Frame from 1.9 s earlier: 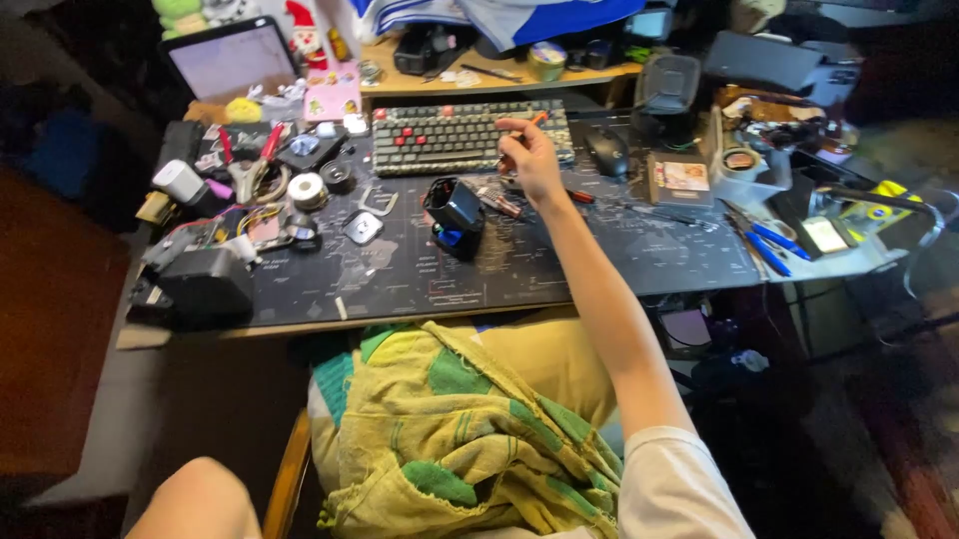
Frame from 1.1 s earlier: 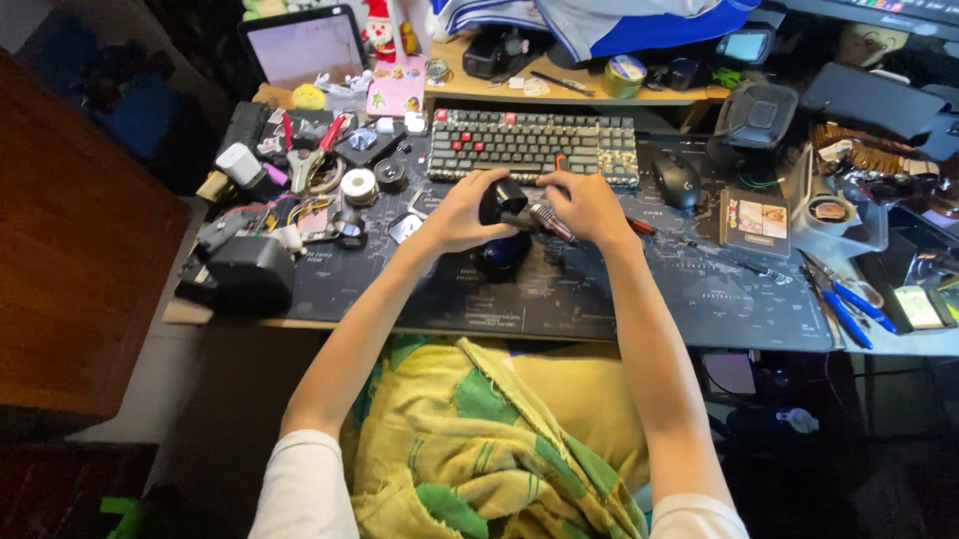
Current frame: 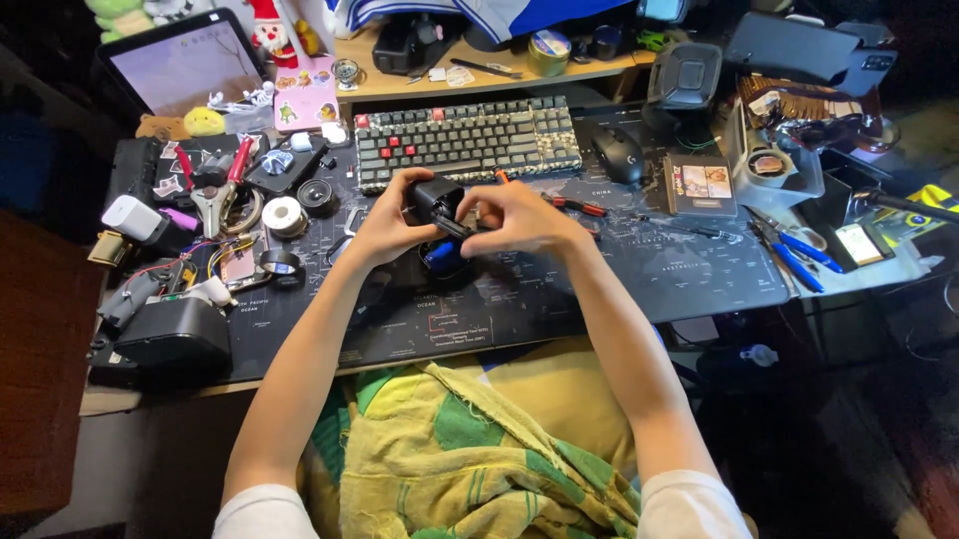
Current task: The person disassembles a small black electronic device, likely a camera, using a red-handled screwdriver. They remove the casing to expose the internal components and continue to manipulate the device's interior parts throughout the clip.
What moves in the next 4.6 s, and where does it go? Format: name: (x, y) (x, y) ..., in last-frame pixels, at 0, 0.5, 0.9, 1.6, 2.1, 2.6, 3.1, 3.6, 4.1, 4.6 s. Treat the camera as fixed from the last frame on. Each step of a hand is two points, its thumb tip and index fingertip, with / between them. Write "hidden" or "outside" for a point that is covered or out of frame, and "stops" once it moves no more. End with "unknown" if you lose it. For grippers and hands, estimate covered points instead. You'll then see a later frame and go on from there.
right hand: (461, 249)/(460, 222) (461, 237)/(456, 221) (458, 227)/(451, 208) (461, 236)/(455, 219) (463, 221)/(453, 210) (461, 212)/(452, 203) (457, 206)/(456, 201) (453, 204)/(457, 201) (458, 206)/(455, 182) (457, 213)/(443, 175)

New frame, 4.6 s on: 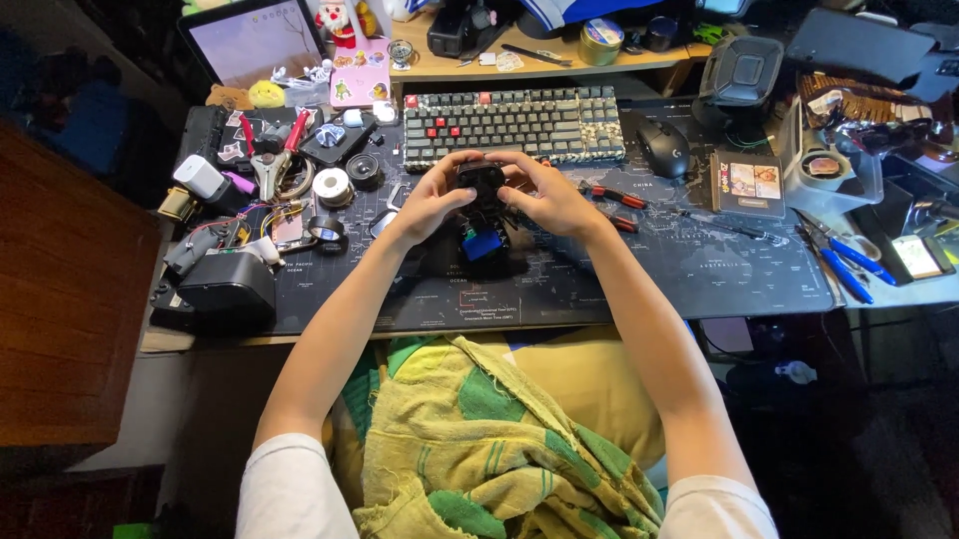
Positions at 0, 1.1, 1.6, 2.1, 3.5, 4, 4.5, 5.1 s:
left hand: (478, 197)/(480, 154) (477, 196)/(484, 159) (474, 193)/(483, 162) (498, 207)/(490, 152) (488, 212)/(486, 157) (488, 216)/(485, 161) (480, 197)/(472, 160) (492, 219)/(484, 156)
right hand: (495, 192)/(484, 154) (504, 184)/(489, 156) (500, 181)/(487, 159) (521, 178)/(492, 143) (494, 210)/(493, 156) (492, 212)/(490, 160) (488, 221)/(486, 151) (487, 239)/(486, 147)

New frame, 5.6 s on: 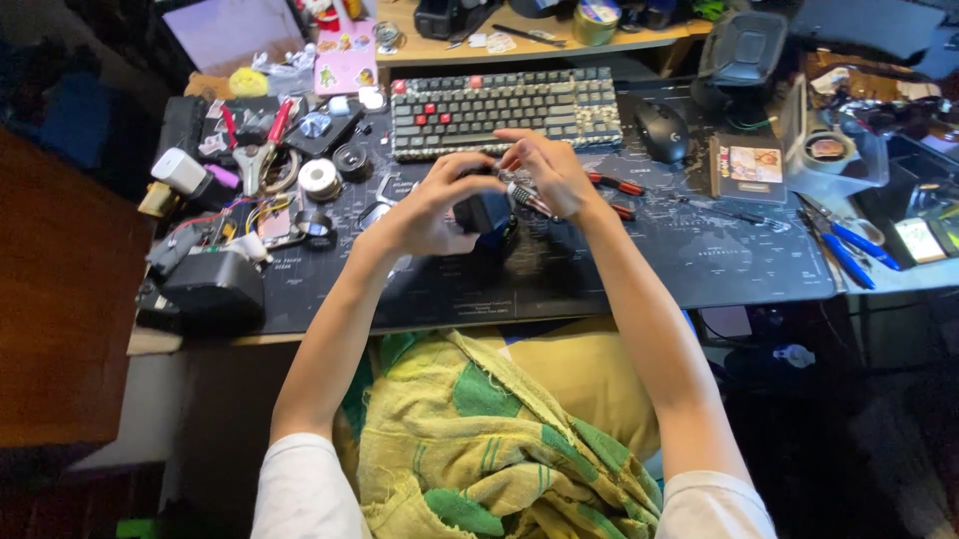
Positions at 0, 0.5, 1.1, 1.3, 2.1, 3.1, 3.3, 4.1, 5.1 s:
small black electronic device: (482, 210) (488, 216) (466, 185) (456, 177) (454, 180) (457, 187) (458, 189) (455, 194) (452, 196)
red-handled screwdriver: hidden hidden hidden hidden (565, 124) (513, 142) (512, 144) stops
left hand: (474, 236)/(503, 186) (483, 250)/(523, 212) (482, 215)/(478, 152) (466, 201)/(453, 150) (457, 203)/(461, 155) (455, 189)/(470, 156) (458, 190)/(472, 159) (457, 177)/(470, 159) (461, 176)/(470, 157)
right hand: (518, 143)/(495, 135) (519, 142)/(496, 137) (515, 152)/(510, 142) (530, 153)/(526, 142) (567, 113)/(573, 89) (520, 138)/(535, 125) (520, 138)/(536, 127) (510, 147)/(521, 133) (503, 155)/(513, 118)

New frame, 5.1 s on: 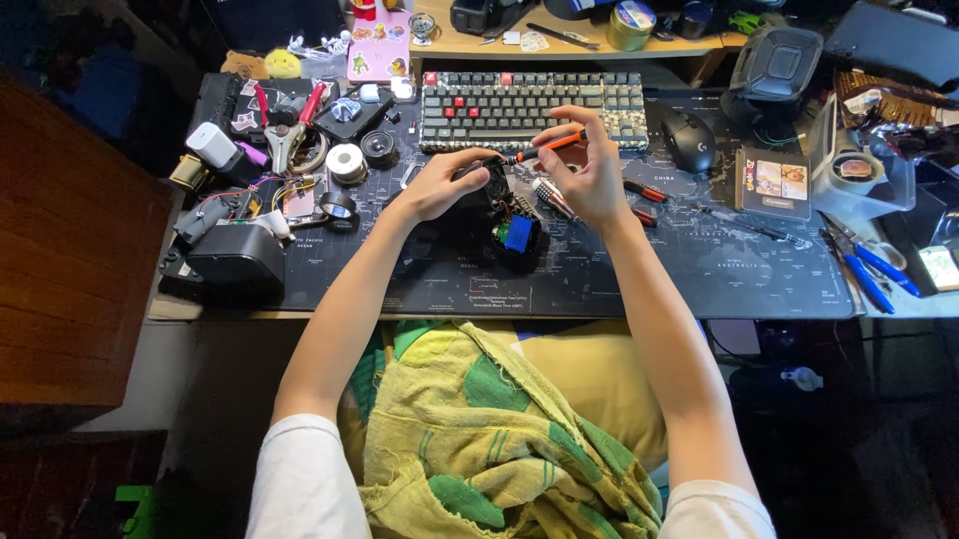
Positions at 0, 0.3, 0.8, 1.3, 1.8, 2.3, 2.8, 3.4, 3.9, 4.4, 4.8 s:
small black electronic device: (482, 189) (483, 189) (483, 190) (486, 187) (491, 188) (497, 185) (526, 193) (533, 198) (524, 197) (519, 191) (520, 187)
red-handled screwdriver: (545, 147) (545, 148) (547, 148) (574, 130) (607, 113) (594, 120) (549, 142) (538, 152) (565, 140) (539, 151) (541, 151)
left hand: (494, 169)/(503, 152) (494, 169)/(502, 152) (496, 172)/(505, 152) (490, 182)/(503, 154) (491, 197)/(514, 157) (503, 202)/(515, 142) (509, 200)/(544, 190) (486, 190)/(518, 199) (493, 179)/(517, 181) (484, 187)/(513, 161) (483, 189)/(518, 161)
right hand: (538, 151)/(552, 114) (539, 150)/(554, 112) (541, 154)/(553, 109) (568, 127)/(600, 81) (606, 109)/(640, 65) (590, 132)/(562, 112) (543, 160)/(524, 161) (531, 181)/(527, 182) (524, 195)/(526, 178) (506, 225)/(517, 196) (505, 216)/(514, 190)

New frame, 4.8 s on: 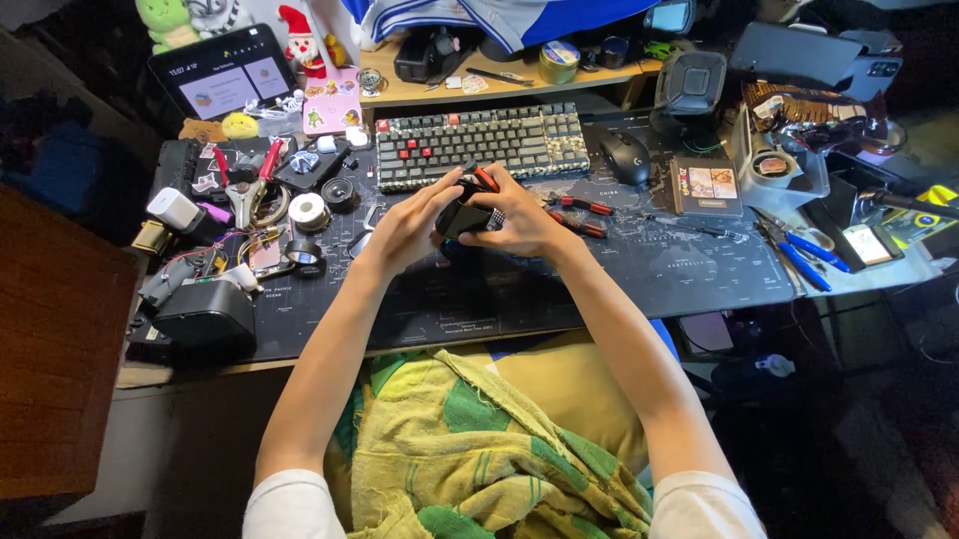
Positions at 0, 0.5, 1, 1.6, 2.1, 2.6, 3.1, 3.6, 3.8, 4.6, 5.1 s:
small black electronic device: (466, 213) (468, 211) (469, 212) (448, 198) (442, 207) (439, 203) (452, 218) (459, 226) stops
red-handled screwdriver: (484, 178) (486, 177) (487, 178) (526, 147) (515, 181) (517, 171) (519, 169) (501, 177) (490, 185) (484, 180) (486, 178)
left hand: (436, 219)/(464, 189) (433, 214)/(464, 187) (433, 215)/(462, 188) (454, 215)/(433, 173) (444, 199)/(430, 173) (441, 193)/(428, 187) (448, 201)/(434, 223) (445, 195)/(437, 230) (396, 166)/(425, 185) (436, 240)/(430, 233) (451, 268)/(437, 259)
right hand: (459, 242)/(465, 217) (461, 240)/(473, 221) (461, 237)/(471, 220) (521, 162)/(501, 139) (510, 185)/(489, 158) (506, 170)/(495, 153) (522, 152)/(531, 124) (503, 169)/(512, 138) (494, 176)/(500, 144) (478, 193)/(492, 137) (480, 192)/(493, 137)

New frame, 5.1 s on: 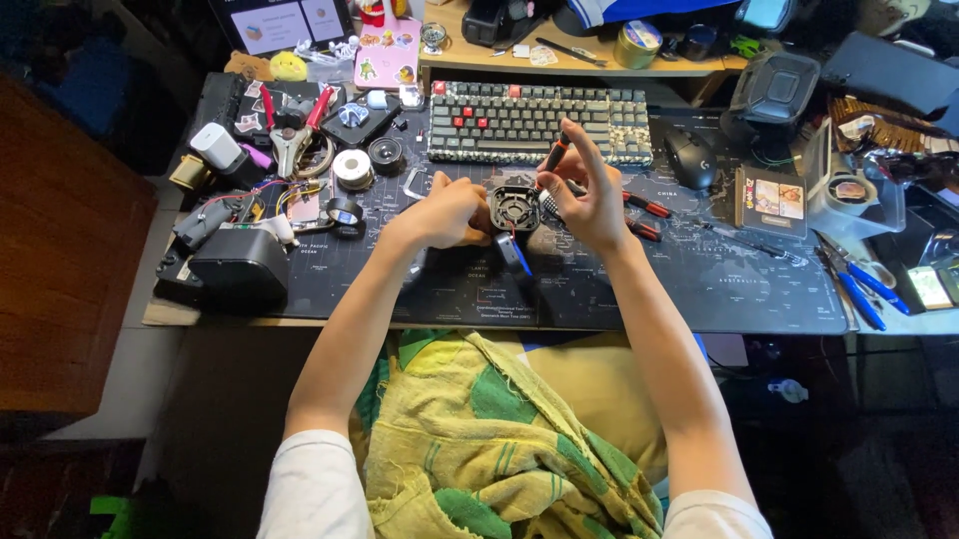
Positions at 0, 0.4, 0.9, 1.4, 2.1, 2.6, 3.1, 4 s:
left hand: (490, 248)/(477, 237) (443, 185)/(434, 188) (420, 158)/(415, 166) (435, 132)/(445, 138) (449, 143)/(460, 147) (505, 197)/(515, 178) stops

